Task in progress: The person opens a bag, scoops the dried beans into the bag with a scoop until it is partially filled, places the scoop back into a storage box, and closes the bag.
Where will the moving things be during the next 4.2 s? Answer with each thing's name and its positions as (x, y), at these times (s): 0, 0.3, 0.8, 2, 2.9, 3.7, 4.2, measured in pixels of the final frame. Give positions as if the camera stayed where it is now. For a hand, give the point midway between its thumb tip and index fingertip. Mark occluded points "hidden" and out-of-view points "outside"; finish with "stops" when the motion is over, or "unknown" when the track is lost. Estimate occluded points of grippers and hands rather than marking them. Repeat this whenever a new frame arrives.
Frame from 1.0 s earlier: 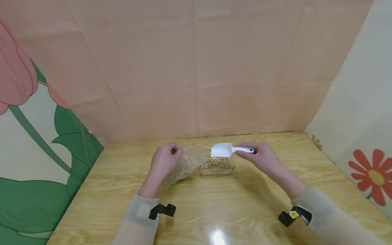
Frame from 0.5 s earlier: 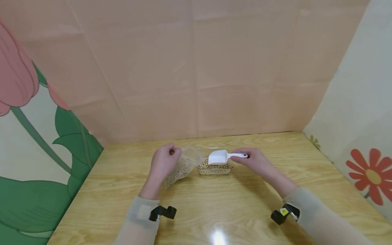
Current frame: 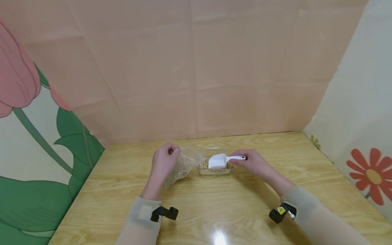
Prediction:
white plastic scoop: (221, 161) (221, 161) (220, 161) (214, 165) stops
left hand: (184, 151) (184, 150) (182, 149) (178, 145) (180, 147) (183, 142) (179, 148)
right hand: (237, 159) (236, 160) (239, 156) (211, 153) (197, 155) (205, 150) (209, 148)

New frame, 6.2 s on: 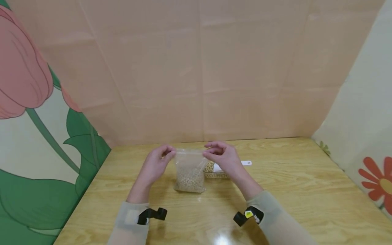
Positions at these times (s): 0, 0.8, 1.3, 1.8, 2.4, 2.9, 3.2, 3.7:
right hand: (211, 150) (207, 150) (211, 149) (211, 149) (197, 150) (187, 157) stops

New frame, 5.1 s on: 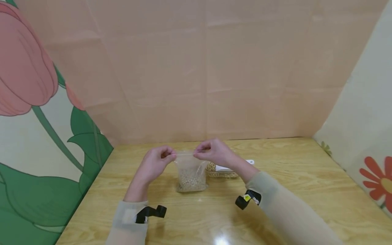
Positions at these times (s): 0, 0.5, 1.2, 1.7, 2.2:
clear zip bag of dried beans: (192, 172) (191, 172) (191, 172) (186, 172) (184, 169)
left hand: (183, 156) (182, 156) (181, 155) (175, 156) (175, 148)
right hand: (201, 155) (206, 155) (215, 155) (212, 158) (207, 148)

